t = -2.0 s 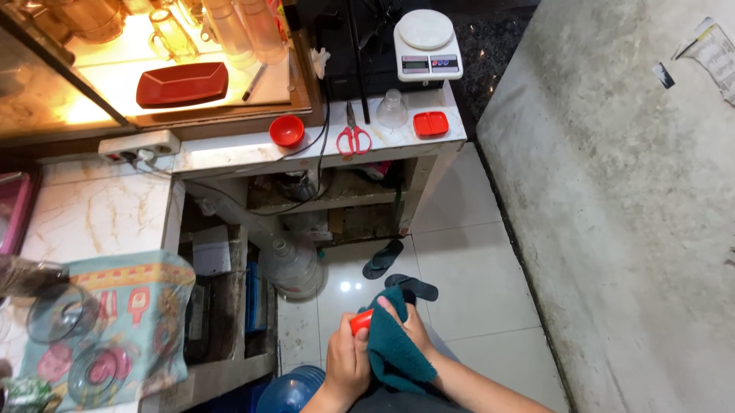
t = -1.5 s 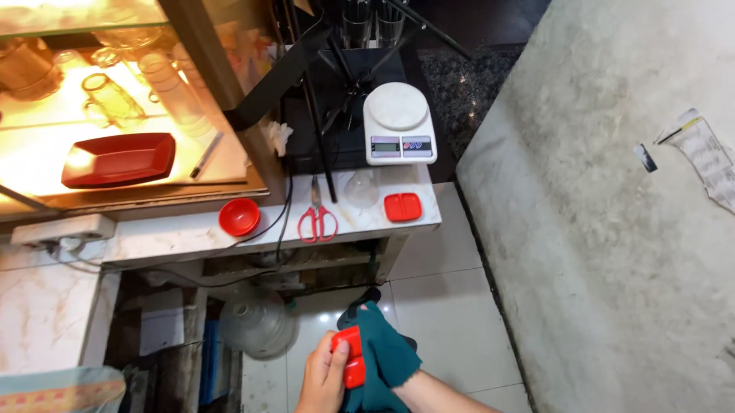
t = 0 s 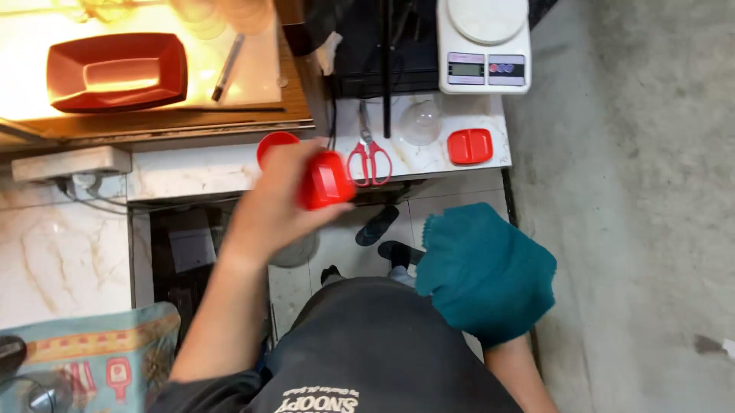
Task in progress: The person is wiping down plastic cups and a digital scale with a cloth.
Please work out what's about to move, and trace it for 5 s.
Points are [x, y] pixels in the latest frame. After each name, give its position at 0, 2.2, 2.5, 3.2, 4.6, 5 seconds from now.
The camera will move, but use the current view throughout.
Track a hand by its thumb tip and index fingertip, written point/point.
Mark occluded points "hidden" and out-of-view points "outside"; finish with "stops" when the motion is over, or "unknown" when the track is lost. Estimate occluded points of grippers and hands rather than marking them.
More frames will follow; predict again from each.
teal cloth: [485, 273] [398, 241] [351, 257] [399, 258] [371, 250] [366, 244]
red divided sauce dish: [324, 180] [274, 52] [285, 42] [293, 33] stops
small round red bowl: [276, 147] [276, 147] [276, 147] [276, 147] [272, 82] [279, 75]
left hand: [347, 211]/[323, 145] [288, 70]/[252, 37] [307, 62]/[256, 27] [299, 69]/[249, 12] [290, 110]/[240, 43] [302, 116]/[244, 31]
right hand: [416, 271]/[416, 246] [348, 294]/[349, 261] [296, 346]/[304, 298] [386, 261]/[401, 231] [323, 244]/[319, 215] [312, 241]/[309, 216]

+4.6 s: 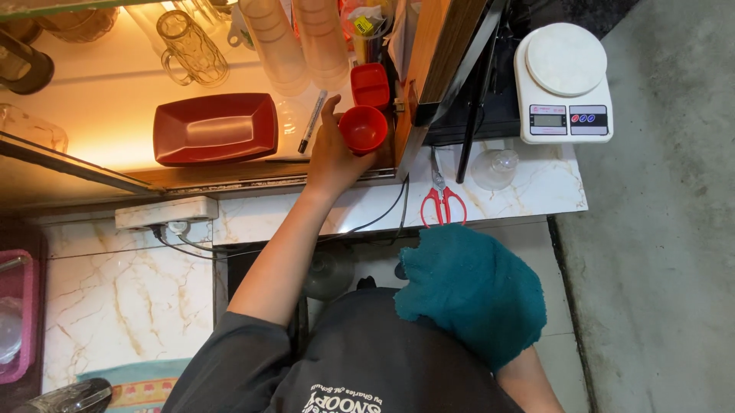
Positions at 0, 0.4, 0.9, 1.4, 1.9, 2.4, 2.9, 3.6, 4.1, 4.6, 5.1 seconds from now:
teal cloth: [475, 291] [487, 287] [501, 277] [506, 270] [547, 249] [588, 353] [614, 336] [604, 304] [625, 308] [613, 334] [533, 331]
clear plastic cup: hidden hidden hidden hidden hidden hidden hidden [527, 245] [570, 230] [543, 258] [496, 277]
clear plastic cup: [273, 46] [273, 46] [272, 33] [244, 32] [382, 235] [544, 271] [564, 266] [425, 263] [334, 192] [337, 214] [337, 214]
left hand: [373, 153]/[335, 95] [385, 158]/[340, 84] [300, 68]/[252, 24] [289, 65]/[246, 26] [406, 271]/[390, 213] [567, 306]/[554, 248] [592, 297]/[569, 249] [455, 267]/[417, 242] [359, 199]/[312, 197] [469, 266]/[438, 234] [506, 284]/[483, 248]
right hand: [422, 284]/[418, 255] [427, 283]/[423, 259] [434, 270]/[435, 268] [445, 262]/[442, 232] [552, 262]/[525, 259] [573, 316]/[548, 256] [598, 299]/[566, 257] [567, 275]/[545, 236] [612, 269]/[561, 232] [598, 294]/[554, 252] [548, 321]/[545, 317]

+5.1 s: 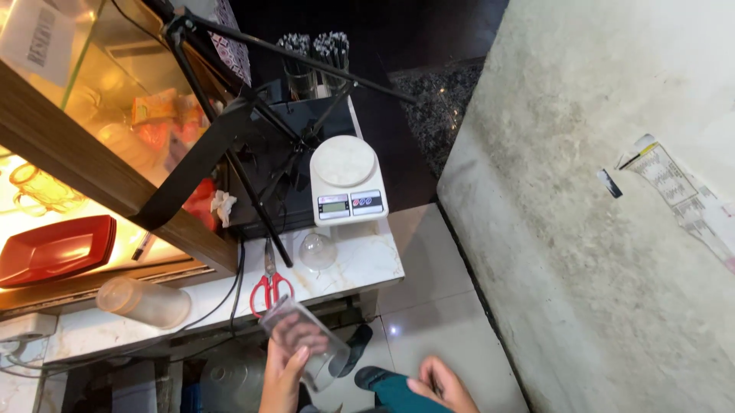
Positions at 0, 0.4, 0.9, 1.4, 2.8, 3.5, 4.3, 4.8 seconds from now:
teal cloth: [402, 396] outside outside outside outside outside outside outside
clear plastic cup: [304, 342] [331, 365] outside outside outside outside outside outside
left hand: [306, 348]/[299, 315] [328, 377]/[327, 340] outside outside outside outside outside outside
right hand: [412, 382]/[418, 378] [428, 406]/[403, 383] outside/[401, 412] outside outside outside outside outside

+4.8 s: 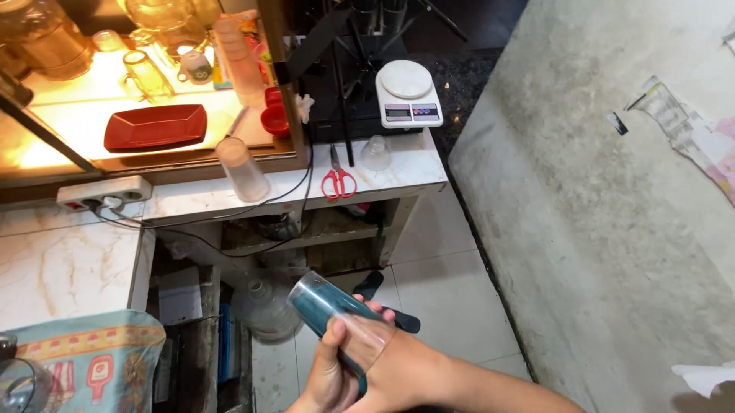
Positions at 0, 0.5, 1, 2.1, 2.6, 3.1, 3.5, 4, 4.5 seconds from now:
teal cloth: [331, 321] [368, 293] [413, 210] [453, 211] [487, 239] [472, 254] [441, 241] [349, 233] [307, 239]
clear plastic cup: [341, 320] [366, 288] [413, 209] [405, 186] [418, 150] [426, 137] [418, 136] stops
clear plastic cup: [242, 170] [242, 170] [242, 170] [242, 170] [242, 170] [242, 170] [242, 170] [249, 166] [264, 200]
left hand: [334, 329]/[359, 298] [371, 316]/[385, 263] [403, 213]/[419, 212] [419, 179]/[415, 182] [439, 159]/[412, 141] [441, 159]/[400, 124] [322, 171]/[290, 157] [276, 180]/[225, 167] [277, 217]/[262, 190]
right hand: outside/[327, 337] [396, 348]/[354, 294] [429, 251]/[418, 216] [454, 240]/[450, 219] [500, 247]/[489, 228] [491, 263]/[477, 243] [450, 238]/[438, 229] [361, 230]/[358, 218] [296, 259]/[311, 211]

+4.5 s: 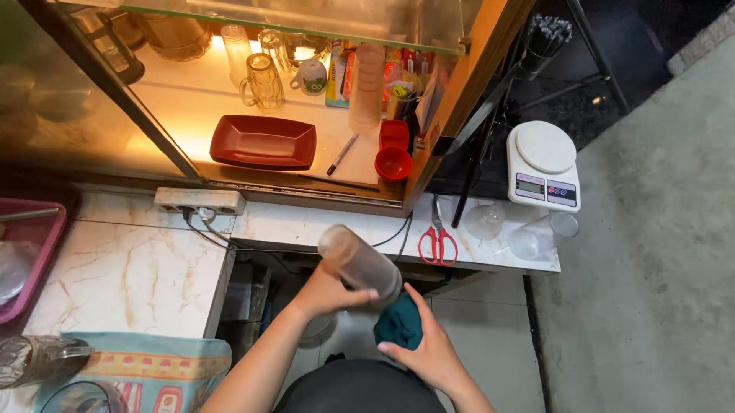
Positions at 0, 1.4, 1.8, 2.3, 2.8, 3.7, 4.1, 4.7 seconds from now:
teal cloth: [399, 324] [411, 359] [424, 354] [457, 347] [570, 304] [554, 334] [569, 337] [581, 337]
clear plastic cup: hidden [420, 323] [429, 322] [462, 305] [567, 296] [623, 327] [624, 335] [603, 327]
clear plastic cup: [361, 264] [317, 205] stops
left hand: [370, 287]/[357, 246] [335, 225]/[307, 198] [331, 230]/[281, 205] [458, 328]/[455, 291] [550, 311]/[521, 271] [604, 359]/[574, 314] [601, 358]/[571, 314] [577, 341]/[543, 293]
right hand: [384, 347]/[406, 287] [401, 364]/[416, 330] [407, 362]/[423, 327] [438, 358]/[463, 309] [550, 362]/[554, 315] [593, 356]/[532, 321] [595, 374]/[552, 328] [593, 365]/[598, 330]

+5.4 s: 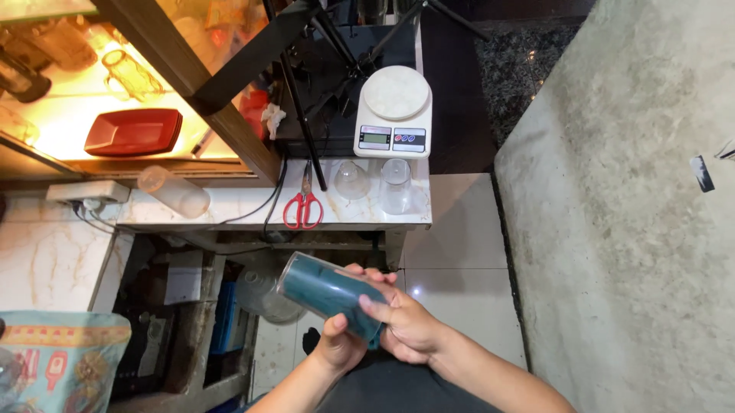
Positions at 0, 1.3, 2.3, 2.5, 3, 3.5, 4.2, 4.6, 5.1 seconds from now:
teal cloth: [335, 298] [427, 329] [376, 325] [380, 327] [384, 305] [439, 302] [379, 347] outside outside
clear plastic cup: [333, 295] [394, 181] [391, 193] stops
clear plastic cup: [173, 192] [173, 192] [173, 192] [176, 194] [345, 288] [416, 325] [350, 369] outside outside
left hand: [342, 317]/[361, 268] [419, 206]/[376, 168] [214, 199]/[150, 201] [197, 196]/[157, 199] [344, 300]/[331, 262] [410, 330]/[408, 280] [358, 377]/[364, 317] [274, 409]/[302, 352] [107, 400]/[174, 341]
right hand: [363, 301]/[342, 283] [472, 328]/[449, 314] [418, 319]/[400, 306] [421, 323]/[403, 309] [396, 356]/[397, 333] [444, 331]/[447, 269] [378, 397]/[389, 314] outside/[339, 365] outside/[294, 392]

